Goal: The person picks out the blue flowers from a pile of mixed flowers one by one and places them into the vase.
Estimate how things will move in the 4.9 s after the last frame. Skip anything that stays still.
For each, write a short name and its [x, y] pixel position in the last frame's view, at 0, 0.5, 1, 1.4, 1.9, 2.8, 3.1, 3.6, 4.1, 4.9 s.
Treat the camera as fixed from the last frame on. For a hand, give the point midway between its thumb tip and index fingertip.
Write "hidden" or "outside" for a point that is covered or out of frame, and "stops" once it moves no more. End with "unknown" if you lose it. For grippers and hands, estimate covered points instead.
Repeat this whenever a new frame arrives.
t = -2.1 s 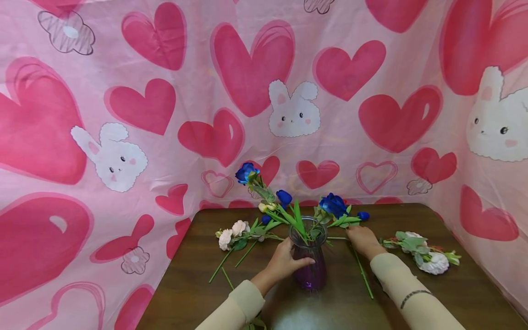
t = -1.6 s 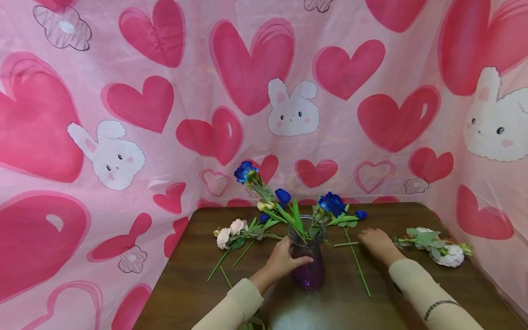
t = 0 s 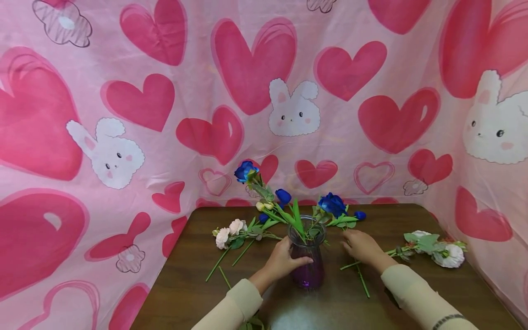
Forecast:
yellow tulip: [288, 218] [288, 218] [289, 219] [289, 219] [308, 220] [352, 212] [377, 211] [406, 225] [411, 233] [414, 234]
right hand: [342, 244] [322, 242] [326, 243] [328, 241] [342, 236] [389, 239] [419, 245] [443, 260] [440, 272] [435, 253]

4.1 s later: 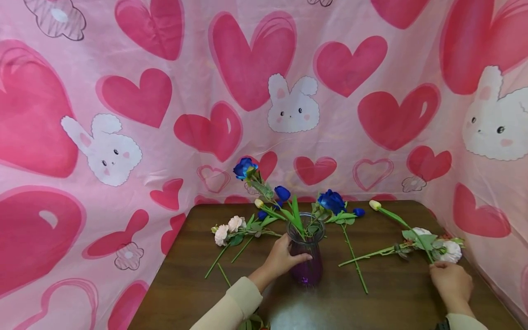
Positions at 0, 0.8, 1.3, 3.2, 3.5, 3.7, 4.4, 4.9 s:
yellow tulip: [280, 216] [280, 216] [280, 216] [280, 216] [280, 216] [281, 216] [284, 216] [304, 215]
right hand: [438, 268] [434, 250] [387, 222] unknown

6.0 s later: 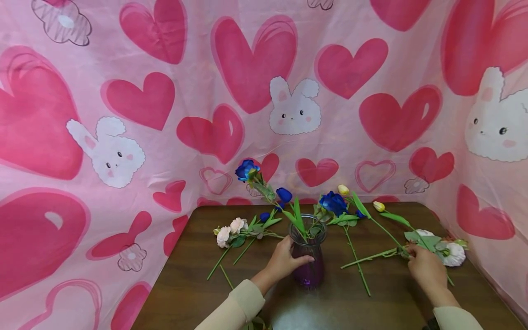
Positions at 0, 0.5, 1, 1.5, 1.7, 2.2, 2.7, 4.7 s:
yellow tulip: [374, 220] [395, 226] [399, 236] [398, 238] [394, 241] stops
right hand: [415, 257] [435, 268] [436, 280] [433, 280] [430, 279] [424, 271] [392, 242] unknown

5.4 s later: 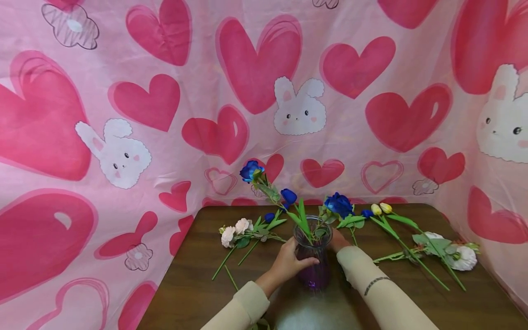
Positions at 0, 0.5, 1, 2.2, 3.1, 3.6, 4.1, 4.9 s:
blue tulip: [342, 225] [343, 227] [348, 231] [354, 231] [362, 226] [370, 200] [371, 183] [347, 166]

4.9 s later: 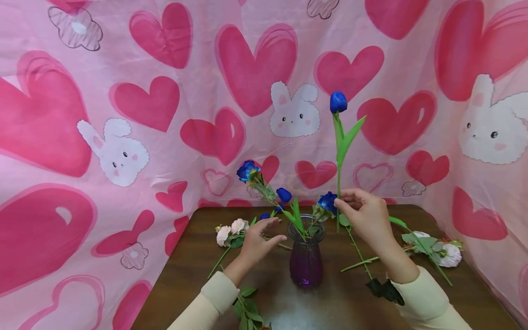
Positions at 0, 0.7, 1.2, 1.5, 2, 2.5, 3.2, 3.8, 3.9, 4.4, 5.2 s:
blue tulip: [339, 165] [308, 190] [300, 196] [299, 198] [297, 189] [293, 175] [309, 197] [308, 203] [308, 203] [312, 207] [314, 210]
left hand: [283, 230] [300, 208] [303, 210] [305, 213] [302, 202] [297, 185] [310, 208] [310, 214] [310, 216] [309, 221] [311, 226]
right hand: [339, 200] [311, 224] [305, 232] [304, 233] [314, 232] [325, 245] [322, 250] [316, 249] [315, 249] stops

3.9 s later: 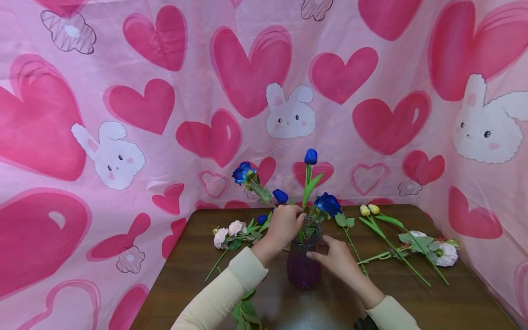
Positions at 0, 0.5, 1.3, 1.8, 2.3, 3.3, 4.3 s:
blue tulip: [304, 204] [308, 208] [310, 211] [310, 211] [309, 212] [307, 216] [307, 216]
left hand: [306, 217] [306, 222] [308, 227] [308, 228] [307, 228] [269, 240] [277, 250]

